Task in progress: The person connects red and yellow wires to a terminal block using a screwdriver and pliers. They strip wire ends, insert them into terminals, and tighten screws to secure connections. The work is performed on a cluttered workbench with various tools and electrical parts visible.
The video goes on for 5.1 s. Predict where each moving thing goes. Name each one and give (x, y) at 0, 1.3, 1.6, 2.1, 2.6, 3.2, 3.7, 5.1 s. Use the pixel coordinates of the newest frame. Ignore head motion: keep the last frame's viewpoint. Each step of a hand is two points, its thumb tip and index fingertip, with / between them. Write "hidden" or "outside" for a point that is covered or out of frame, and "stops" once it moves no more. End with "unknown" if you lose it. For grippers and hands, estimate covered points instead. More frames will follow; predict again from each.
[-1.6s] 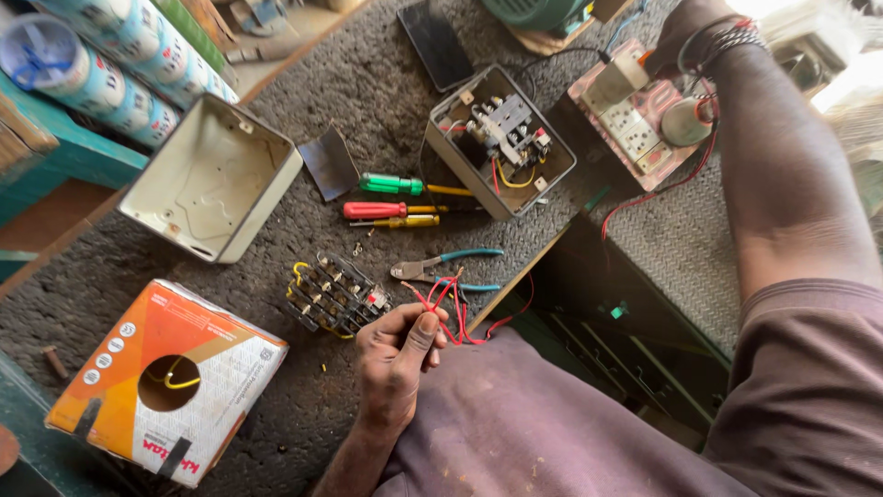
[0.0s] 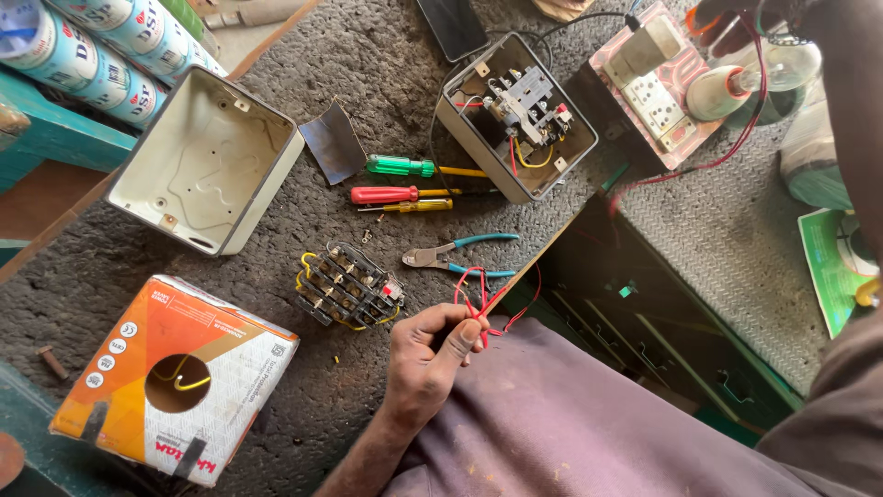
red wire lead: (477, 304) (383, 366) (390, 367) (386, 368) (387, 370) (389, 365) (392, 363) (413, 366)
left hand: (476, 325)/(485, 327) (387, 359)/(395, 360) (391, 359)/(397, 359) (397, 359)/(405, 358) (404, 359)/(407, 359) (399, 363)/(403, 362) (392, 368)/(399, 361) (423, 364)/(424, 359)

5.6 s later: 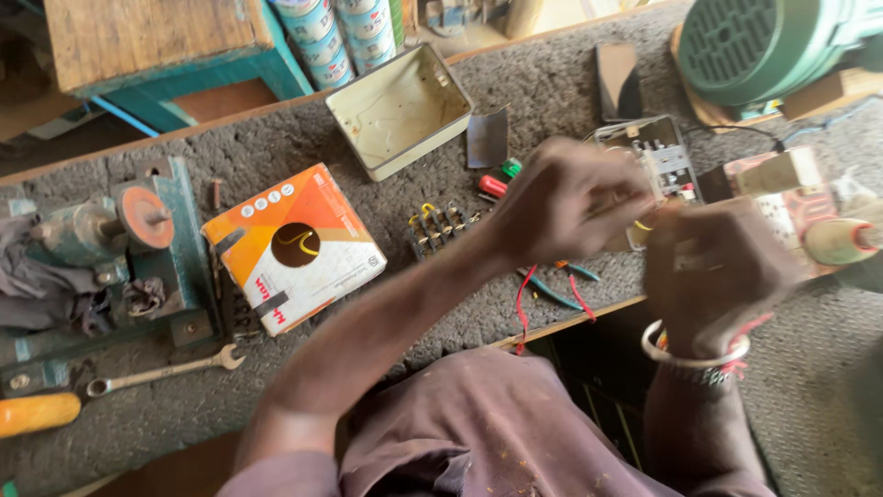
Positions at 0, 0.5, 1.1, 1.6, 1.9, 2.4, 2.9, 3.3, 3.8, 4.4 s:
red wire lead: (524, 293) (499, 201) (464, 199) (459, 200) (454, 191) stops
yellow screwdriver: (528, 215) (528, 215) (526, 220) (516, 212) (481, 226) (471, 219) (487, 207) (476, 206) (472, 203) hidden
left hand: (651, 205)/(649, 202) (597, 73)/(589, 67) (467, 185)/(464, 187) (454, 195)/(436, 202) (451, 200)/(435, 203) (451, 196)/(440, 201) (453, 195)/(442, 200) (452, 196)/(440, 203) stops
right hand: (672, 207)/(675, 224) (606, 170)/(601, 159) (542, 235)/(545, 219) (519, 218)/(533, 197) (487, 238)/(498, 219) (481, 232)/(482, 221) (500, 208)/(498, 195) (493, 207)/(485, 189) (491, 207)/(479, 186) (463, 190)/(454, 201)

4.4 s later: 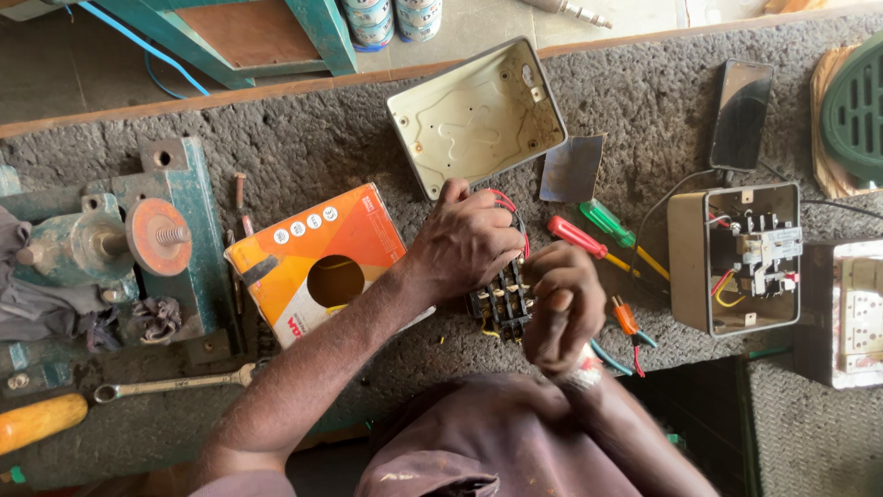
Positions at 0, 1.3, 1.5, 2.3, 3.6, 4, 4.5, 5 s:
red wire lead: (524, 240) (524, 236) (525, 237) (515, 208) (514, 203) (528, 251) stops
left hand: (521, 251)/(509, 248) (520, 251)/(496, 258) (521, 251)/(499, 255) (524, 242)/(507, 256) (495, 239)/(495, 258) (500, 236)/(493, 252) (500, 236)/(502, 250) (524, 231)/(522, 242)
right hand: (564, 292)/(540, 284) (562, 286)/(576, 272) (557, 292)/(564, 276) (561, 273)/(575, 259) (554, 285)/(572, 275) (536, 287)/(555, 286) (541, 281)/(554, 272) (565, 286)/(553, 280)

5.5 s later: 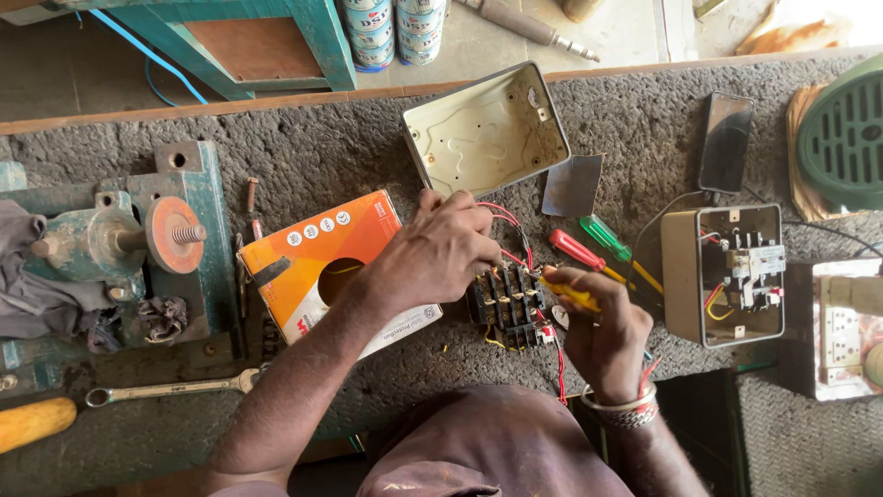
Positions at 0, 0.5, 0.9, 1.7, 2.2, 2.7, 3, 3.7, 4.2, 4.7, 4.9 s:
red wire lead: (521, 237) (521, 236) (523, 237) (521, 244) (525, 224) (524, 221) stops
yellow screwdriver: (573, 294) (580, 283) (581, 279) (581, 281) (582, 291) (542, 302) (535, 298) (521, 288) (532, 298) (531, 292) (529, 287)
left hand: (480, 266)/(488, 270) (472, 244)/(506, 257) (468, 256)/(502, 252) (475, 262)/(495, 264) (494, 247)/(512, 257) (487, 242)/(497, 249) (486, 244)/(489, 249) (489, 247)/(486, 250) (494, 248)/(484, 257) (485, 254)/(487, 262) (482, 253)/(489, 264)
right hand: (566, 285)/(577, 277) (577, 276)/(590, 261) (575, 272)/(592, 259) (575, 274)/(594, 258) (575, 289)/(593, 273) (536, 303)/(552, 294) (533, 299)/(533, 286) (518, 298)/(538, 277) (532, 303)/(552, 287) (534, 310)/(551, 285) (542, 292)/(547, 281)

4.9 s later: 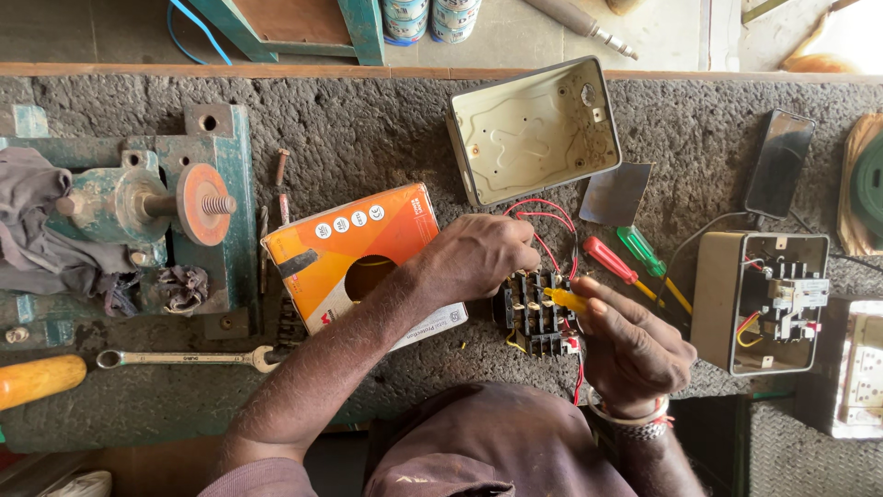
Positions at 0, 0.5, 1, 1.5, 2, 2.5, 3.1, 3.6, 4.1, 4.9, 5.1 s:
yellow screwdriver: (567, 300) (561, 301) (561, 302) (554, 300) (563, 295) (556, 307) (553, 302) (550, 305) (550, 303) (549, 300) (552, 292)
left hand: (513, 254)/(519, 266) (534, 260)/(522, 265) (529, 249)/(521, 258) (534, 255)/(530, 260) (534, 251)/(529, 257) (526, 256)/(522, 259) (527, 259)/(522, 265) (526, 261)/(520, 266) (525, 258)/(520, 264) stops
right hand: (579, 306)/(589, 296) (562, 308)/(581, 301) (561, 309)/(575, 295) (563, 315)/(565, 305) (577, 295)/(589, 281) (565, 311)/(571, 311) (579, 307)/(585, 314) (573, 318)/(580, 316) (574, 325)/(562, 320) (545, 305)/(560, 289) (546, 295)/(564, 275)

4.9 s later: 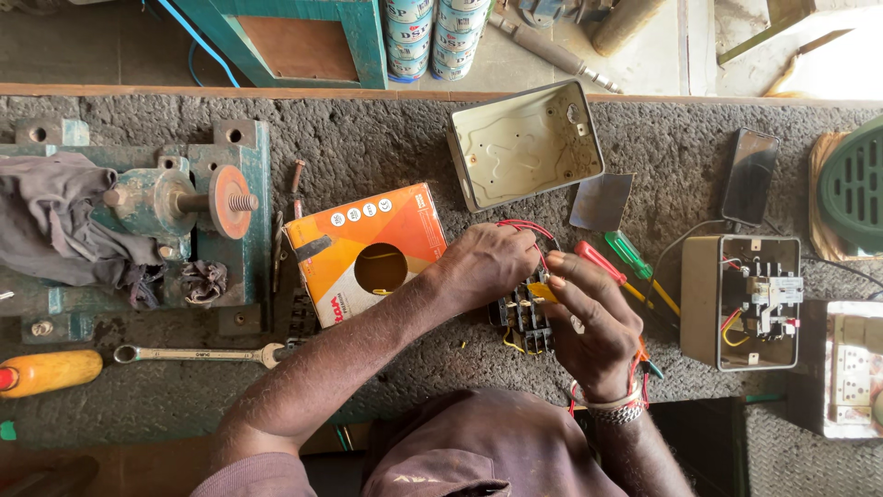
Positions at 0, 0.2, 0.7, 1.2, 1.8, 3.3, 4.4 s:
red wire lead: (541, 232) (547, 229) (551, 228) (554, 228) (556, 225) (556, 234) (544, 251)
yellow screwdriver: (542, 290) (545, 284) (549, 293) (547, 303) hidden hidden (648, 235)
left hand: (525, 254)/(518, 259) (525, 258)/(519, 263) (520, 257)/(517, 261) (527, 255)/(528, 257) (525, 257)/(532, 266) (528, 270)/(523, 271) (495, 294)/(507, 285)
right hand: (539, 296)/(552, 278) (539, 289)/(555, 266) (531, 294)/(566, 286) (537, 311)/(563, 305) (552, 294)/(545, 282) (557, 314)/(558, 304) (643, 256)/(670, 217)

